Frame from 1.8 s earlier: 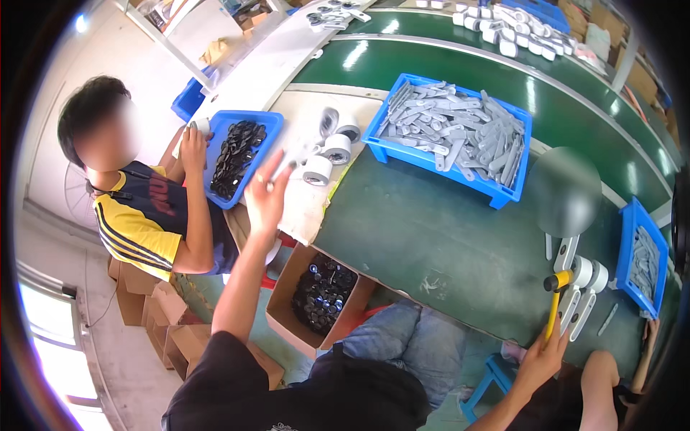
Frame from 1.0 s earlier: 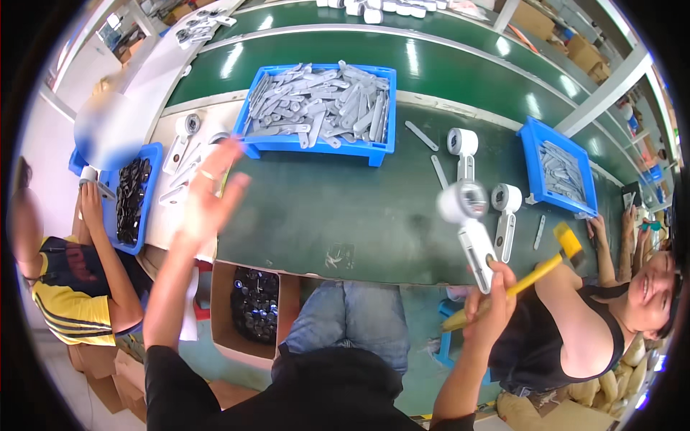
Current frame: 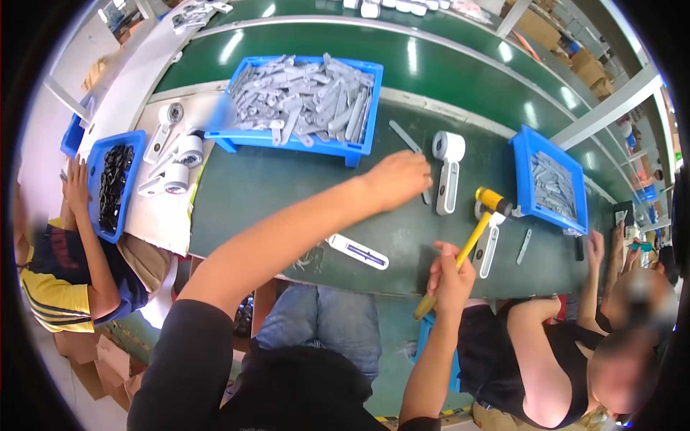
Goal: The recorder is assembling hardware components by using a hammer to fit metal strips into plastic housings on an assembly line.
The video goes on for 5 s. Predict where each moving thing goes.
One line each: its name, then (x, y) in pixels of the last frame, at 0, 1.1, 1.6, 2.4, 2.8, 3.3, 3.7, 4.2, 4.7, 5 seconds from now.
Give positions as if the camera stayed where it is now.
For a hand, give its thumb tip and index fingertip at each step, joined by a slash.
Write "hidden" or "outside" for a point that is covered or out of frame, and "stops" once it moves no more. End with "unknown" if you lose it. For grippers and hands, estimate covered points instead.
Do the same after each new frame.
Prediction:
yellow mallet: (473, 237) (431, 236) (415, 226) (422, 233) (415, 232) (431, 247) (420, 301) (421, 301) (468, 308) (430, 276)
white handheld fan housing: (347, 247) (361, 239) (360, 234) (363, 243) (352, 238) (358, 241) (360, 238) (363, 239) (396, 234) (394, 228)
grey metal strip: (425, 191) (359, 245) (353, 242) (361, 249) (361, 248) (365, 248) (365, 251) (367, 253) (351, 265) (365, 238)
left hand: (416, 189)/(421, 185) (344, 252)/(346, 230) (350, 252)/(353, 235) (351, 253)/(344, 247) (349, 251)/(366, 251) (350, 251)/(369, 253) (351, 249)/(370, 252) (353, 250)/(372, 251) (375, 250)/(380, 246) (356, 249)/(369, 234)
right hand: (447, 245)/(436, 244) (394, 251)/(394, 244) (383, 253)/(383, 246) (392, 253)/(384, 252) (385, 252)/(379, 250) (408, 275)/(416, 258) (404, 336)/(415, 306) (395, 329)/(410, 302) (427, 345)/(451, 316) (418, 331)/(436, 299)

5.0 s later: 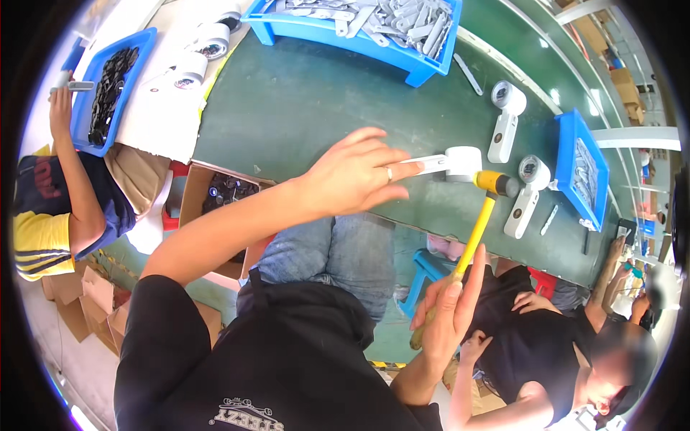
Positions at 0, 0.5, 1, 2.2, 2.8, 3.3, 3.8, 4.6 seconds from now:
yellow mallet: (480, 224) (454, 202) (485, 207) (421, 203) (531, 218) (552, 242) (488, 168) (529, 200)
white handheld fan housing: (442, 164) (441, 157) (444, 159) (441, 159) (283, 90) (178, 36) (180, 18) (183, 20)
white handheld fan housing: (527, 193) (527, 193) (527, 193) (527, 193) (527, 193) (488, 205) (420, 167) (406, 176)
grey metal strip: (428, 165) (425, 151) (427, 151) (405, 149) hidden hidden hidden hidden
grey metal strip: (468, 74) (468, 74) (468, 74) (468, 74) (468, 74) (468, 74) (468, 74) (449, 63)
left hand: (402, 177)/(423, 162) (400, 161)/(420, 151) (399, 162)/(418, 151) (396, 164)/(408, 90) (237, 124)/(231, 99) (145, 75)/(136, 65) (151, 43)/(145, 37) (464, 95)/(464, 92)
right hand: (460, 283)/(477, 250) (443, 261)/(468, 231) (438, 257)/(466, 227) (401, 252)/(442, 215) (511, 236)/(519, 231) (504, 250)/(508, 237) (457, 204)/(453, 198) (492, 207)/(487, 194)

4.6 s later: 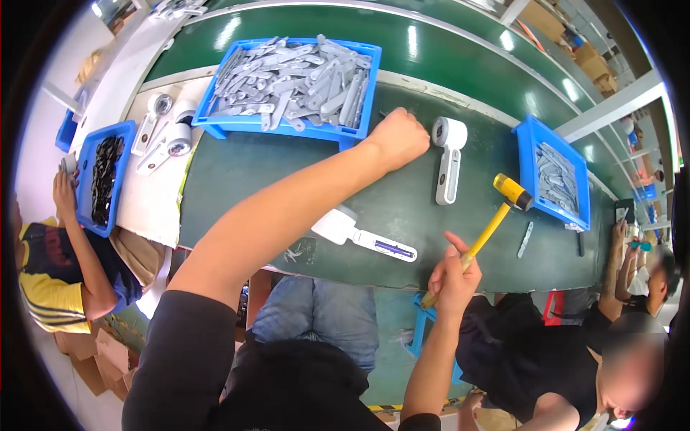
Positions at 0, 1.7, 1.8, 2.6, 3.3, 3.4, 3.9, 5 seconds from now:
yellow mallet: (489, 228) (458, 235) (460, 238) (456, 234) (461, 241) (438, 230) (509, 250) (418, 198)
white handheld fan housing: (361, 236) (367, 231) (367, 231) (366, 230) (366, 231) (363, 230) (373, 231) (372, 227)
grey metal strip: (385, 114) (413, 231) (413, 231) (408, 232) (405, 234) (396, 231) (450, 236) (377, 239)
left hand: (405, 142)/(406, 139) (381, 255)/(380, 247) (381, 255)/(380, 247) (377, 253)/(374, 247) (379, 254)/(376, 246) (379, 255)/(379, 246) (374, 252)/(377, 244) (358, 242)/(359, 228)
right hand: (451, 246)/(446, 235) (418, 257)/(422, 250) (419, 257)/(423, 250) (415, 253)/(418, 247) (411, 257)/(415, 248) (406, 254)/(409, 246) (458, 255)/(457, 250) (396, 244)/(394, 236)

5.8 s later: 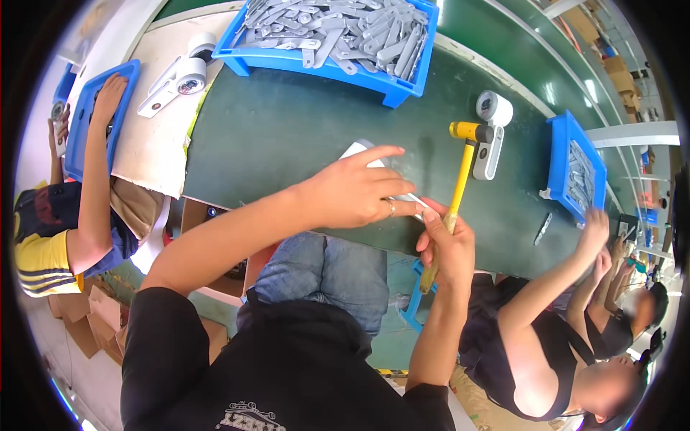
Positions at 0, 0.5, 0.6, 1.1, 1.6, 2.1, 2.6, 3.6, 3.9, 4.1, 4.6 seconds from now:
yellow mallet: (461, 178) (468, 235) (457, 246) (437, 250) (468, 258) (433, 224) (459, 237) (397, 216) (402, 227) (377, 221) (483, 170)
grey metal strip: (411, 203) (420, 206) (420, 205) (416, 205) (406, 224) (379, 180) (382, 178) (363, 180) (362, 183) (353, 179) (357, 177)
left hand: (391, 204)/(416, 207) (393, 201)/(417, 206) (392, 200)/(417, 205) (394, 201)/(418, 207) (399, 206)/(413, 204) (355, 197)/(368, 179) (355, 192)/(368, 179) (355, 194)/(351, 124) (357, 194)/(350, 121) (357, 195)/(346, 115) (340, 194)/(346, 170)
right hand: (428, 207)/(421, 202) (447, 280)/(458, 251) (441, 298)/(452, 268) (429, 308)/(442, 278) (442, 307)/(452, 277) (418, 290)/(436, 254) (408, 288)/(440, 253) (388, 282)/(409, 246) (390, 291)/(413, 251) (377, 290)/(397, 249) (457, 206)/(470, 188)

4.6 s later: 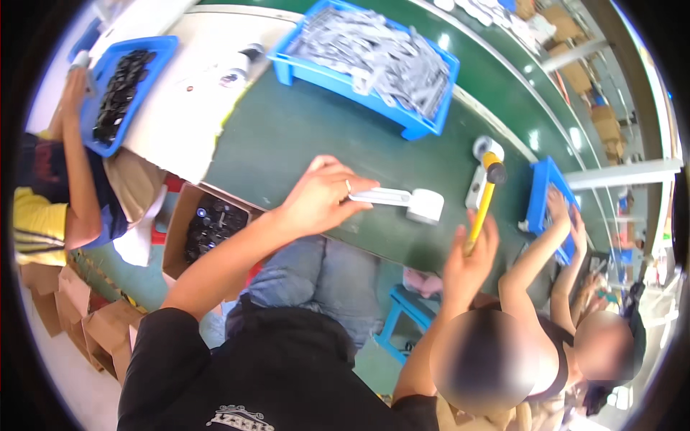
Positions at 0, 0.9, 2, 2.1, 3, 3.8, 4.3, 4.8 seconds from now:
yellow mallet: (483, 205) (475, 211) (456, 211) (470, 227) (487, 252) (489, 235) (460, 204) (450, 191)
white handheld fan housing: (404, 200) (203, 84) stops
white handheld fan housing: (482, 169) (411, 210) (393, 210) (397, 213) (399, 210) (394, 201) stops
grey metal strip: hidden hidden (360, 33) (385, 37) (459, 237) (447, 222) (410, 211) (414, 216)
left hand: (364, 208)/(373, 188) (176, 98)/(173, 84) (348, 37)/(342, 35) (348, 40)/(350, 43) (413, 235)/(418, 220) (403, 221)/(409, 213) (392, 209)/(408, 179) (394, 207)/(400, 204)
right hand: (458, 232)/(470, 219) (455, 224)/(449, 220) (433, 230)/(434, 219) (443, 238)/(442, 227) (450, 256)/(449, 254) (455, 242)/(452, 242) (431, 228)/(428, 222) (429, 223)/(426, 218)

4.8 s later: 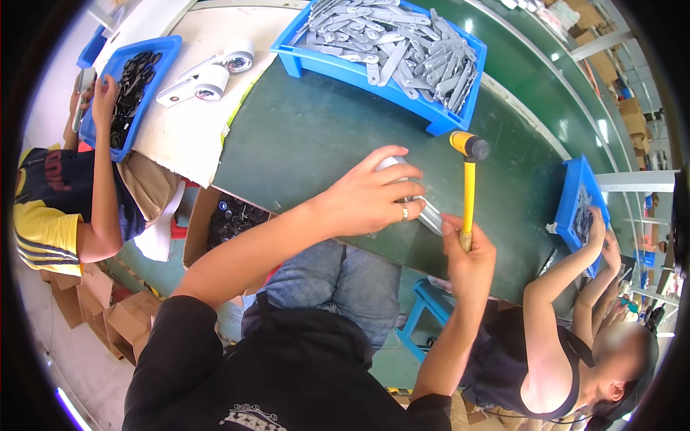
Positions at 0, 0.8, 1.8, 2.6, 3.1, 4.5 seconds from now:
yellow mallet: (469, 189) (477, 200) (447, 265) (482, 277) (477, 269) (413, 246)
white handheld fan housing: (412, 196) (400, 194) (406, 193) (433, 205) (432, 210) (436, 211)
grey metal strip: (429, 217) (424, 213) (428, 217) (395, 232) (413, 206) (392, 200)
left hand: (407, 208)/(413, 204) (404, 213)/(428, 217) (405, 209)/(433, 215) (422, 222)/(428, 219) (379, 214)/(402, 203) (382, 213)/(385, 141)
right hand: (445, 224)/(443, 218) (442, 219)/(435, 216) (437, 312)/(453, 284) (457, 316)/(476, 287) (438, 321)/(468, 290) (398, 299)/(430, 262)

